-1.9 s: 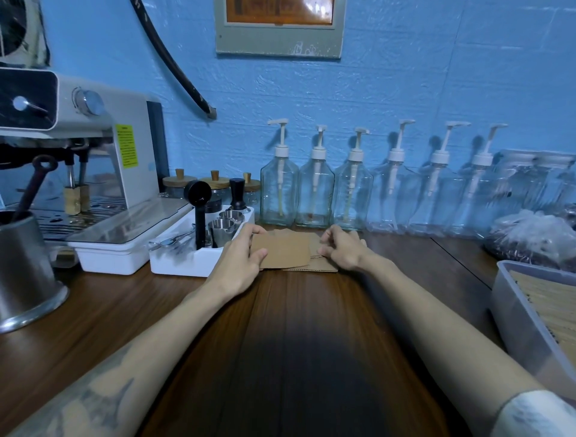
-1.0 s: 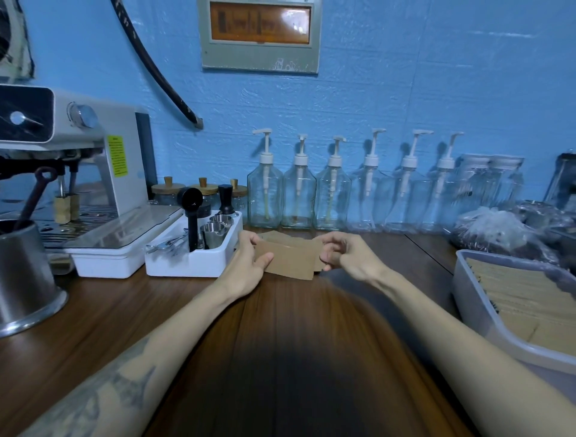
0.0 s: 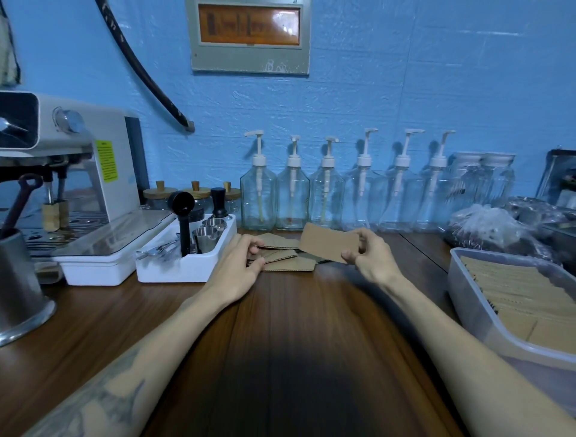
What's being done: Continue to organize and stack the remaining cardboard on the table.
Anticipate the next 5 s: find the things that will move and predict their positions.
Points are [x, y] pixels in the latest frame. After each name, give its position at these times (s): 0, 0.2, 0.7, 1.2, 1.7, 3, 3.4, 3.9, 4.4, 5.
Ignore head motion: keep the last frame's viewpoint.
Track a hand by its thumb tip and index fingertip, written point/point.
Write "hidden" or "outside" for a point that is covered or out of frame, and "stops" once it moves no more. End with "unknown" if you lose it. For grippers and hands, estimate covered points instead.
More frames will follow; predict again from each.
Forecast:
stack of brown cardboard sleeves: [328, 243] [336, 246] [345, 246] [346, 245] [342, 242] [331, 246] [341, 245] [341, 247] [340, 252] [319, 262]
brown cardboard sleeve: hidden hidden hidden hidden hidden [275, 239] [268, 239] [261, 231] [303, 248] hidden
left hand: [263, 256]/[265, 243] [267, 246]/[266, 236] [279, 241]/[270, 231] [279, 252]/[272, 234] [270, 248]/[279, 228] [272, 229]/[276, 226] [270, 235]/[254, 224] [257, 244]/[261, 228] [286, 251]/[278, 229] [305, 260]/[311, 231]
right hand: [344, 254]/[346, 238] [353, 257]/[353, 240] [363, 257]/[362, 239] [365, 256]/[364, 238] [364, 255]/[361, 237] [349, 254]/[348, 239] [357, 253]/[358, 239] [356, 253]/[357, 239] [355, 261]/[349, 241] [333, 264]/[326, 243]

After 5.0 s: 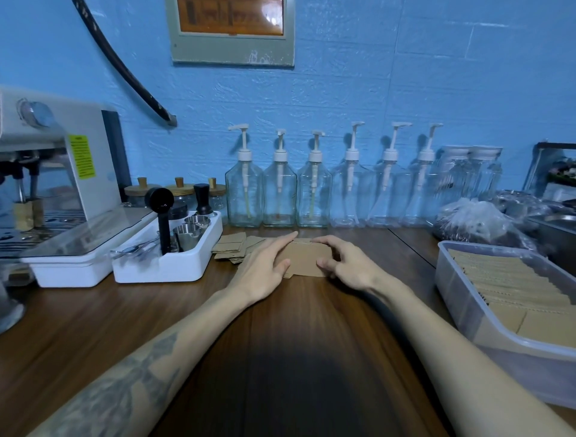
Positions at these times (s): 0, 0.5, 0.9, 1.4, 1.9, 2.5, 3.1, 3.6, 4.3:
stack of brown cardboard sleeves: [304, 259] [315, 245] [330, 249] [329, 249] [328, 249] [325, 248] [316, 253] [318, 250] [301, 254]
brown cardboard sleeve: [230, 241] [230, 241] [238, 240] [248, 238] [255, 239] [291, 261] [271, 218] [294, 262] hidden
left hand: [290, 257]/[296, 227] [275, 246]/[268, 218] [251, 240]/[241, 233] [247, 245]/[246, 245] [247, 243]/[247, 237] [280, 255]/[275, 251] [259, 221]/[240, 190] [288, 265]/[294, 240] [291, 247]/[284, 225]
right hand: [318, 260]/[311, 240] [336, 249]/[330, 231] [348, 252]/[344, 236] [347, 253]/[343, 238] [346, 253]/[341, 237] [342, 254]/[335, 238] [338, 256]/[330, 239] [331, 258]/[322, 241] [319, 260]/[312, 240]

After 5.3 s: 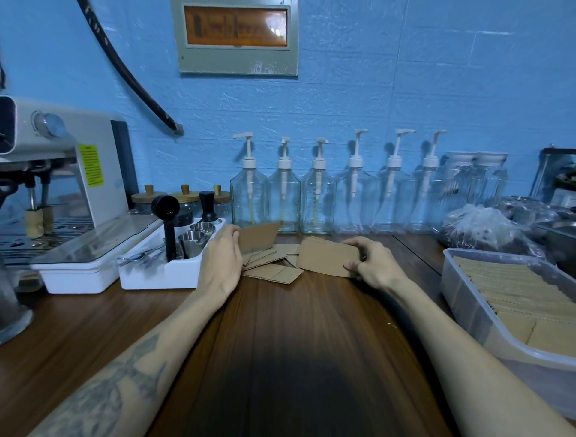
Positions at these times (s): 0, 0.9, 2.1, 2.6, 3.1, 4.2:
stack of brown cardboard sleeves: [328, 257] [323, 260] [316, 265] [327, 261] stops
brown cardboard sleeve: [258, 237] [289, 268] hidden hidden hidden hidden
left hand: [235, 231]/[239, 233] [291, 255]/[292, 243] [311, 267]/[306, 243] [259, 262]/[251, 247] [255, 263]/[256, 252] [254, 225]/[239, 201]
right hand: [346, 264]/[342, 244] [341, 268]/[334, 247] [330, 268]/[320, 246] [344, 265]/[336, 243] stops

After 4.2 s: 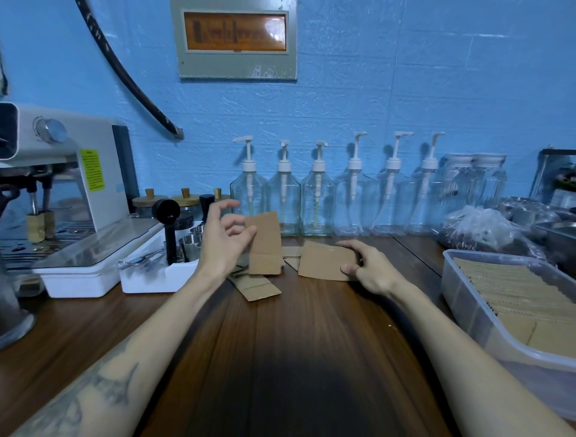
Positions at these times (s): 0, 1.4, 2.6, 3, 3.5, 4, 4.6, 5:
stack of brown cardboard sleeves: [328, 261] [314, 266] [326, 261] [325, 261] [325, 261] [324, 262] [320, 265] [312, 267]
brown cardboard sleeve: hidden [245, 259] [259, 255] [258, 237] [263, 244] [275, 253] [295, 266] hidden
left hand: [254, 228]/[239, 204] [305, 265]/[300, 240] [255, 258]/[253, 254] [237, 234]/[239, 232] [248, 234]/[238, 221] [277, 244]/[281, 215] [288, 269]/[285, 237] [301, 266]/[299, 234]
right hand: [343, 266]/[337, 244] [326, 266]/[319, 249] [341, 265]/[337, 247] [340, 266]/[337, 247] [340, 264]/[336, 246] [338, 265]/[334, 246] [342, 269]/[325, 247] [317, 270]/[314, 243]

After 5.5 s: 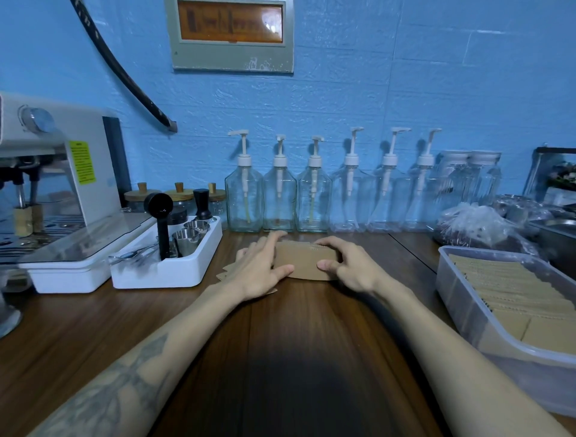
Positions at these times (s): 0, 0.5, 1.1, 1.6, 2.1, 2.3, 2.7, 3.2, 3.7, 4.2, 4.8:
stack of brown cardboard sleeves: [305, 261] [319, 258] [319, 258] [320, 257] [318, 262] [315, 262] [314, 263] [312, 263] [317, 259] stops
brown cardboard sleeve: hidden [265, 263] [260, 230] [263, 238] [308, 264] hidden hidden hidden hidden hidden hidden
brown cardboard sleeve: hidden hidden [256, 268] [256, 268] [256, 268] [256, 268] [256, 268] [256, 268] [264, 268] [255, 260] [252, 241]
left hand: [294, 263]/[284, 231] [269, 270]/[258, 255] [250, 223]/[252, 235] [254, 237]/[249, 234] [307, 261]/[289, 245] [310, 268]/[303, 225] [307, 264]/[304, 232] [307, 268]/[302, 233] [268, 276]/[254, 258] [258, 274]/[253, 242] [256, 226]/[241, 202]
right hand: [319, 262]/[314, 244] [333, 260]/[329, 243] [332, 261]/[327, 240] [337, 261]/[330, 238] [341, 275]/[328, 247] [341, 279]/[323, 244] [321, 267]/[320, 241] [320, 264]/[315, 240] [329, 262]/[325, 239] stops

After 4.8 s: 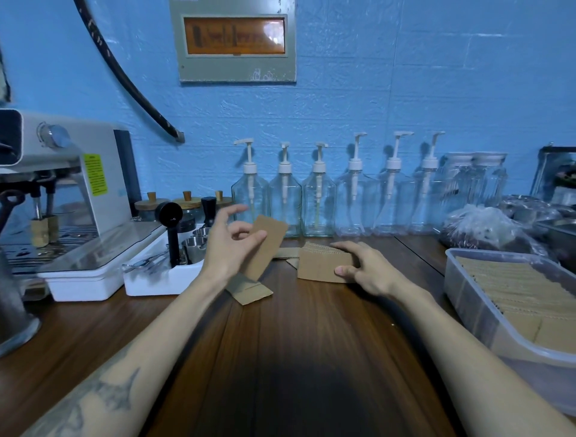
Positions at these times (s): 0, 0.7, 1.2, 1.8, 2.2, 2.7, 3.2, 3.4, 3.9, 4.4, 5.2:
stack of brown cardboard sleeves: [325, 264] [322, 259] [315, 267] [312, 268] [319, 265] [320, 266] [323, 264] [326, 263] [311, 268] [309, 270] [332, 265]
brown cardboard sleeve: [263, 248] [313, 272] hidden hidden hidden hidden hidden hidden hidden hidden hidden
brown cardboard sleeve: [248, 290] [248, 290] [248, 290] [255, 292] [260, 294] [266, 278] [292, 273] [296, 274] hidden hidden hidden
left hand: [263, 232]/[248, 209] [302, 276]/[290, 234] [308, 272]/[305, 240] [268, 276]/[249, 251] [276, 284]/[254, 255] [261, 260]/[254, 237] [280, 275]/[285, 256] [276, 280]/[280, 266] [304, 273]/[283, 255] [309, 275]/[298, 248] [294, 277]/[284, 256]
right hand: [336, 268]/[333, 243] [333, 263]/[322, 244] [321, 270]/[317, 245] [321, 270]/[316, 246] [328, 269]/[324, 245] [329, 269]/[325, 245] [330, 269]/[325, 245] [333, 271]/[325, 246] [342, 286]/[317, 251] [311, 269]/[310, 249] [338, 264]/[338, 250]

